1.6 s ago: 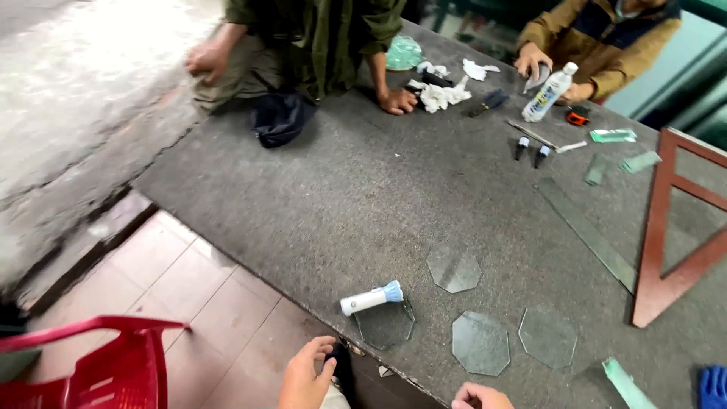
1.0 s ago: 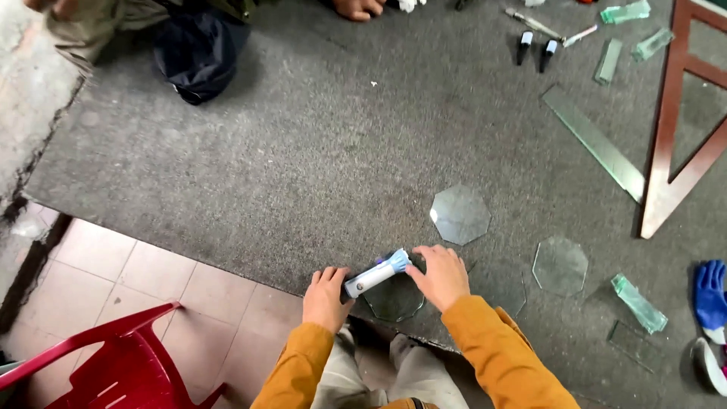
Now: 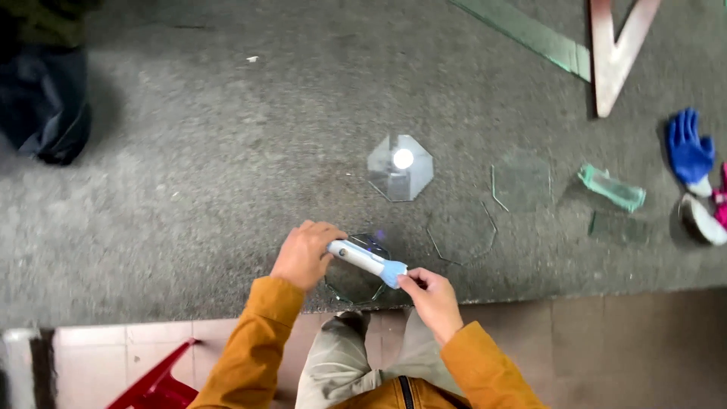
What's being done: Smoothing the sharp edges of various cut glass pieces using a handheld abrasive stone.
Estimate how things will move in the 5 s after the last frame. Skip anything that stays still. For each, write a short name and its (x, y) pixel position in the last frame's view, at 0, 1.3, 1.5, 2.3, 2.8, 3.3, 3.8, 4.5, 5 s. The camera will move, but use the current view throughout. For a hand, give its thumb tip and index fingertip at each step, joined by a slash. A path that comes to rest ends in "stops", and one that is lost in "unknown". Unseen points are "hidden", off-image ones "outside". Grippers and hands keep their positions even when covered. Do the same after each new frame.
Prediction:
white and blue UV flashlight: (367, 261) (364, 250) (364, 250) (372, 244) (366, 247) (365, 246) (367, 246) (372, 236) (372, 236)
left hand: (328, 256)/(344, 237) (331, 243)/(344, 228) (334, 244)/(345, 227) (342, 236)/(337, 211) (333, 239)/(325, 228) (332, 243)/(326, 229) (333, 247)/(324, 225) (307, 216)/(294, 200) (290, 247)/(244, 215)
right hand: (401, 277)/(397, 286) (387, 269)/(389, 282) (387, 268)/(390, 283) (386, 274)/(396, 277) (383, 280)/(388, 286) (379, 284)/(387, 286) (381, 284)/(389, 284) (401, 282)/(400, 284) (395, 308)/(393, 319)

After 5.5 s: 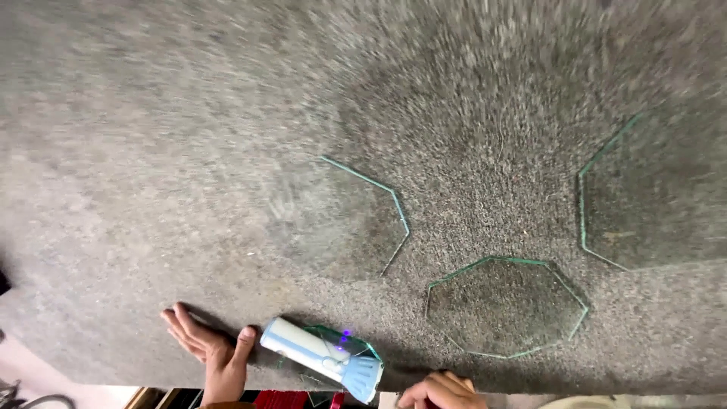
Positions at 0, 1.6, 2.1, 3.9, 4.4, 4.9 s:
left hand: (247, 325)/(195, 309) (494, 298)/(495, 276) outside unknown
right hand: (402, 396)/outside outside outside unknown

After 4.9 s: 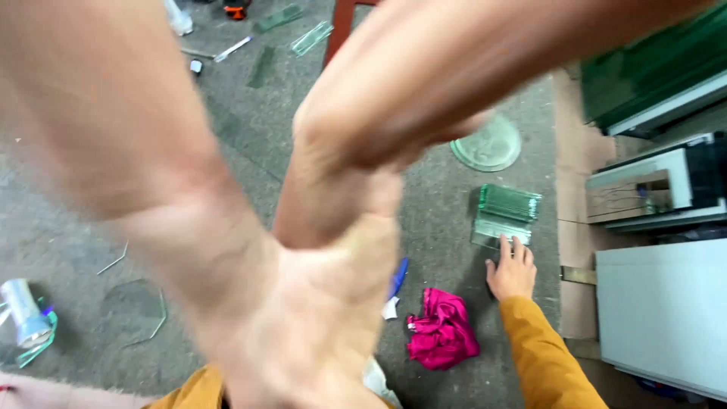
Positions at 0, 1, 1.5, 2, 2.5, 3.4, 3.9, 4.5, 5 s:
grey half-round abrasive stone: (378, 381) (378, 381) (378, 381) (378, 381) (375, 357) outside outside outside outside
clear rectangular glass strip: hidden (486, 242) (475, 277) (339, 310) (205, 352) outside outside outside outside
clear rectangular glass strip: hidden (476, 249) (482, 263) stops
right hand: (489, 261)/(504, 234) (490, 261)/(502, 246) (470, 300)/(475, 291) (343, 343)/(355, 315) (369, 367)/(389, 342) outside/(180, 404) outside/(145, 372) outside/(136, 391) outside

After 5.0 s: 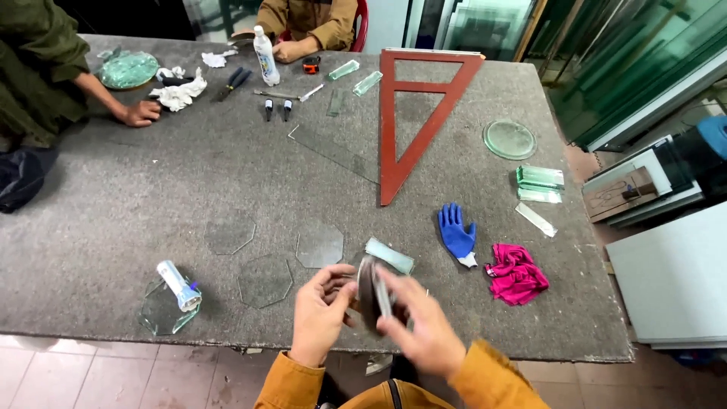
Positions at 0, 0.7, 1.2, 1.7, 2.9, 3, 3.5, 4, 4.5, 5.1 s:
grey half-round abrasive stone: (373, 294) (371, 289) (377, 272) (374, 290) (386, 276) (384, 284) (382, 307) (386, 279) (375, 302) (374, 305)
clear rectangular glass strip: (353, 298) (352, 288) (358, 288) (357, 294) (364, 306) (362, 303) (361, 300) (363, 307) (350, 298) (323, 281)
left hand: (355, 287)/(359, 276) (358, 279)/(362, 271) (358, 277)/(360, 268) (358, 283)/(358, 273) (371, 306)/(366, 303) (368, 300)/(363, 296) (369, 302)/(364, 299) (371, 306)/(365, 306) (358, 296)/(354, 293) (324, 280)/(315, 284)
right hand: (380, 317)/(377, 267) (379, 305)/(376, 257) (383, 296)/(382, 253) (383, 307)/(380, 265) (409, 267)/(386, 258) (406, 273)/(383, 265) (405, 284)/(377, 283) (410, 267)/(386, 262) (398, 289)/(374, 278) (382, 318)/(383, 277)

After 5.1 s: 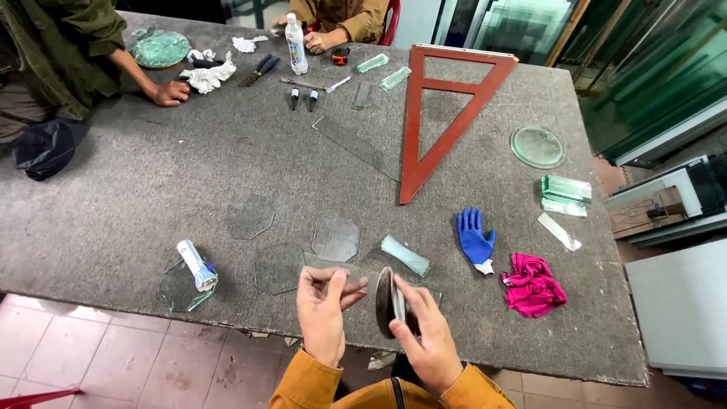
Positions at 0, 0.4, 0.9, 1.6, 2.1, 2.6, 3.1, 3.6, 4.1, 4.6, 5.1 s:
grey half-round abrasive stone: (390, 302) (399, 290) (394, 299) (402, 286) (405, 291) (407, 294) (407, 299) (400, 307) (412, 304) (412, 312) (427, 303)
clear rectangular glass strip: (340, 274) (345, 272) (341, 273) (350, 275) (351, 279) (350, 279) (352, 280) (354, 280) (374, 282) (375, 286) (354, 277)
left hand: (341, 272)/(332, 276) (343, 267)/(334, 274) (340, 269)/(332, 275) (351, 273)/(341, 281) (353, 276)/(343, 285) (351, 275)/(341, 284) (353, 276)/(344, 283) (352, 274)/(345, 281) (364, 275)/(357, 281) (365, 278)/(359, 282) (352, 271)/(344, 270)
right hand: (397, 316)/(400, 275) (397, 316)/(397, 272) (394, 324)/(393, 278) (400, 317)/(400, 273) (404, 322)/(405, 278) (404, 323)/(405, 278) (405, 329)/(405, 284) (404, 328)/(406, 282) (440, 297)/(424, 271) (442, 299)/(413, 286) (436, 302)/(423, 272)

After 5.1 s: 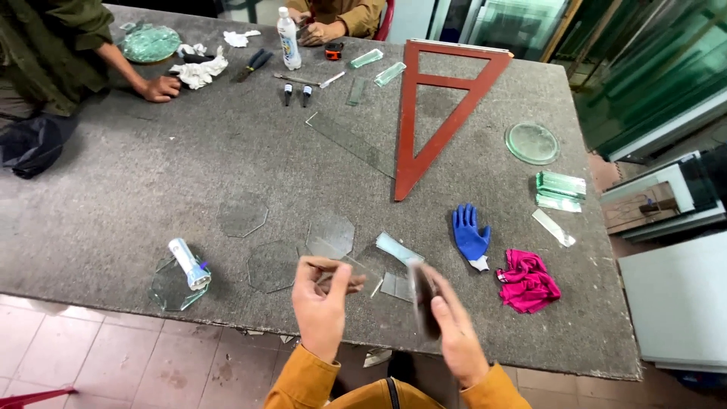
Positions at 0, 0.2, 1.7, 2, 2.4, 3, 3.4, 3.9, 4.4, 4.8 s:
grey half-round abrasive stone: (424, 300) (410, 283) (397, 289) (415, 282) (409, 313) (414, 302) (408, 307) (415, 262) (419, 266) (419, 290)
clear rectangular glass strip: (350, 274) (370, 284) (370, 300) (374, 298) (358, 285) (356, 286) (349, 285) (389, 287) (399, 293) (390, 286)
left hand: (348, 268)/(340, 267) (373, 285)/(367, 265) (381, 301)/(387, 278) (377, 295)/(389, 276) (362, 286)/(384, 281) (364, 292)/(387, 285) (356, 298)/(376, 296) (383, 290)/(394, 283) (378, 289)/(394, 282) (375, 296)/(390, 281)
right hand: (433, 299)/(420, 269) (413, 304)/(418, 260) (397, 305)/(405, 258) (408, 304)/(413, 259) (411, 328)/(401, 282) (412, 322)/(399, 281) (414, 318)/(401, 280) (431, 264)/(405, 248) (436, 268)/(410, 246) (435, 278)/(410, 251)

